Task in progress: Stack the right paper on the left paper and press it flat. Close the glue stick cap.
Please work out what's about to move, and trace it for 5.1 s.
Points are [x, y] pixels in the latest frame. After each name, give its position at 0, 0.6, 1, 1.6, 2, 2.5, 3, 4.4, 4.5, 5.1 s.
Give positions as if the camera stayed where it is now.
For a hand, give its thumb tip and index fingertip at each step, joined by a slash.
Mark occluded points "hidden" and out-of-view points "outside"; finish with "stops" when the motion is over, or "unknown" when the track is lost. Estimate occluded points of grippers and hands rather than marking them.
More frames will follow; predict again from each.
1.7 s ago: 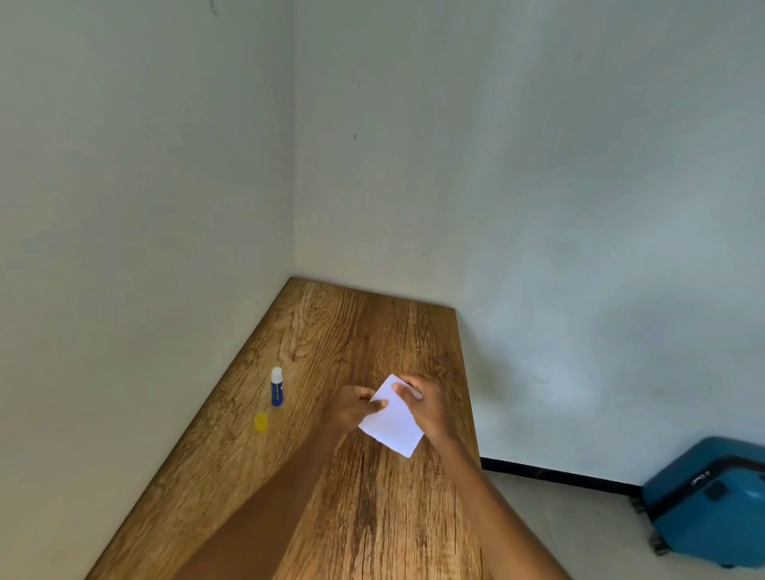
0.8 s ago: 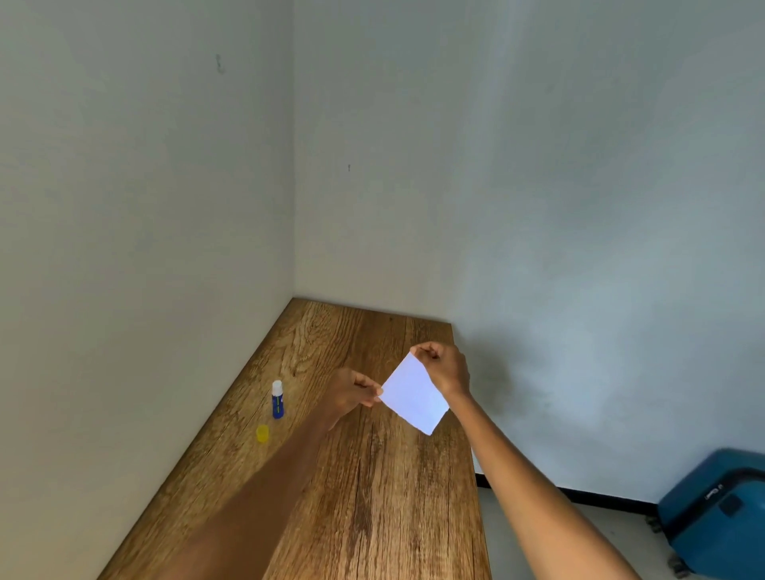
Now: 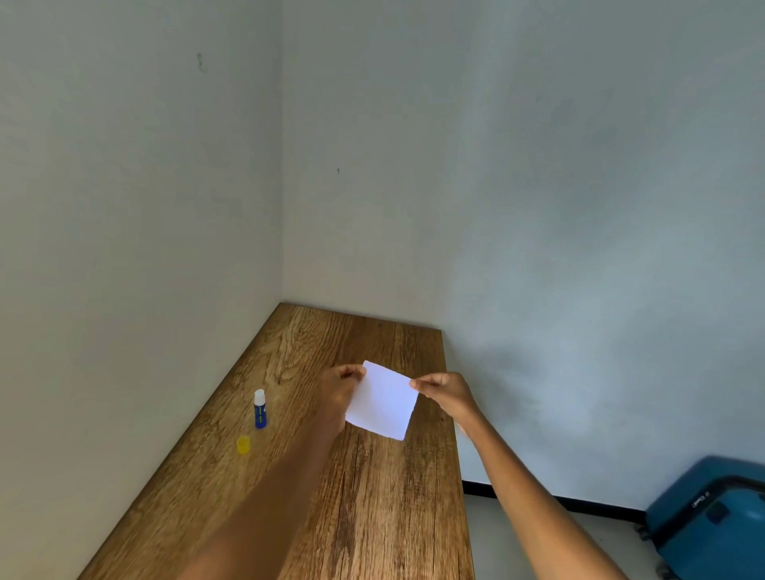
white square paper stack: [382, 401] [371, 411] [366, 416] [376, 408] [367, 422] stops
blue glue stick: [259, 409] [259, 409] [259, 409] [259, 409] [259, 409] [259, 409] [264, 406] [304, 364] [303, 363] [313, 339]
left hand: [361, 370]/[365, 373] [398, 375]/[400, 381] [388, 375]/[390, 380] [355, 413]/[352, 427] [352, 426]/[332, 416] [300, 414]/[300, 427] [244, 410]/[239, 395] [305, 357]/[317, 347] [300, 358]/[313, 348] [313, 333]/[327, 327]
right hand: [409, 383]/[409, 384] [391, 393]/[392, 391] [392, 419]/[394, 414] [394, 420]/[397, 423] [387, 421]/[393, 423] [331, 415]/[334, 403] [258, 408]/[264, 403] [290, 387]/[292, 386] [289, 393]/[283, 388] [300, 368]/[295, 366]

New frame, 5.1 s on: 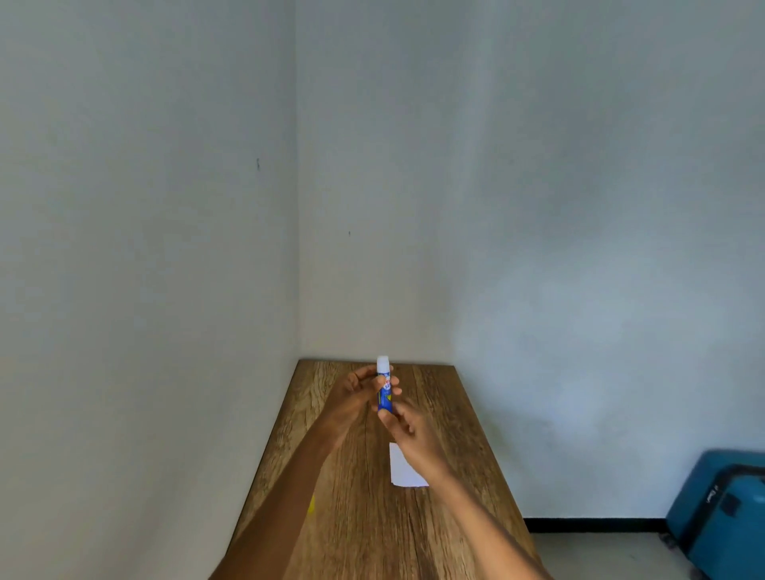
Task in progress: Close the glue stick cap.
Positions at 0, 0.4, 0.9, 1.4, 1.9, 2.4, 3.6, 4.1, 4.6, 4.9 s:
blue glue stick: [384, 384] [397, 369] [407, 364] [413, 364] [414, 369] [419, 371] [434, 425] [407, 427] [394, 429] [404, 424]
left hand: [384, 378]/[392, 372] [398, 362]/[406, 354] [406, 358]/[414, 352] [413, 360]/[419, 352] [415, 363]/[423, 354] [419, 367]/[424, 357] [439, 433]/[440, 415] [408, 433]/[411, 414] [396, 431]/[400, 413] [407, 430]/[407, 408]
right hand: [378, 412]/[371, 411] [390, 395]/[382, 393] [398, 386]/[394, 389] [406, 385]/[404, 390] [404, 389]/[405, 394] [410, 391]/[412, 397] [426, 433]/[434, 428] [398, 441]/[408, 444] [386, 448]/[386, 448] [396, 438]/[404, 438]

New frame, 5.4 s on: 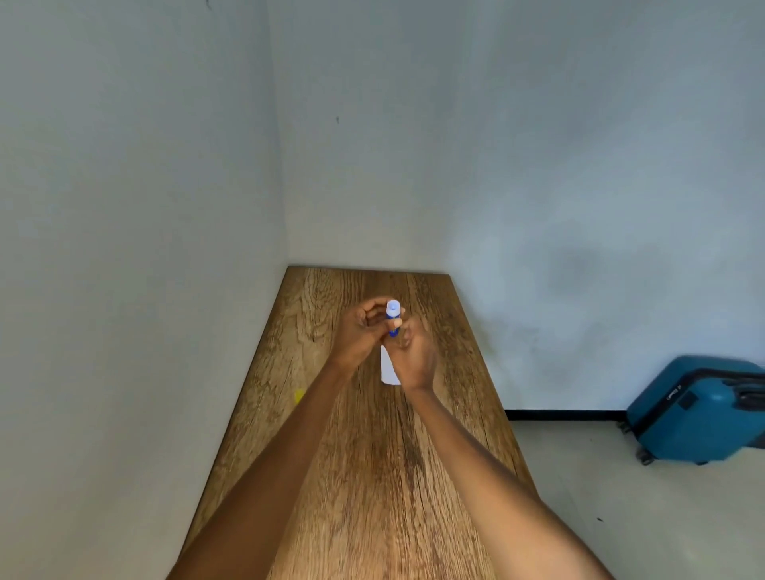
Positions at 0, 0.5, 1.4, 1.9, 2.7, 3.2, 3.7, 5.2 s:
blue glue stick: [393, 318] [387, 316] [376, 323] [362, 330] [345, 319] [323, 332] [287, 352] [356, 348]
yellow glue stick cap: [299, 395] [299, 395] [299, 395] [299, 395] [299, 395] [299, 391] [299, 388] [360, 325]
left hand: [396, 325]/[396, 305] [390, 321]/[389, 303] [377, 327]/[377, 309] [367, 336]/[366, 320] [352, 323]/[347, 311] [334, 336]/[326, 328] [294, 352]/[290, 342] [361, 347]/[359, 335]
right hand: [385, 333]/[399, 339] [384, 335]/[392, 340] [370, 341]/[377, 344] [360, 345]/[355, 330] [345, 332]/[346, 319] [320, 362]/[331, 338] [293, 394]/[301, 381] [358, 333]/[356, 324]

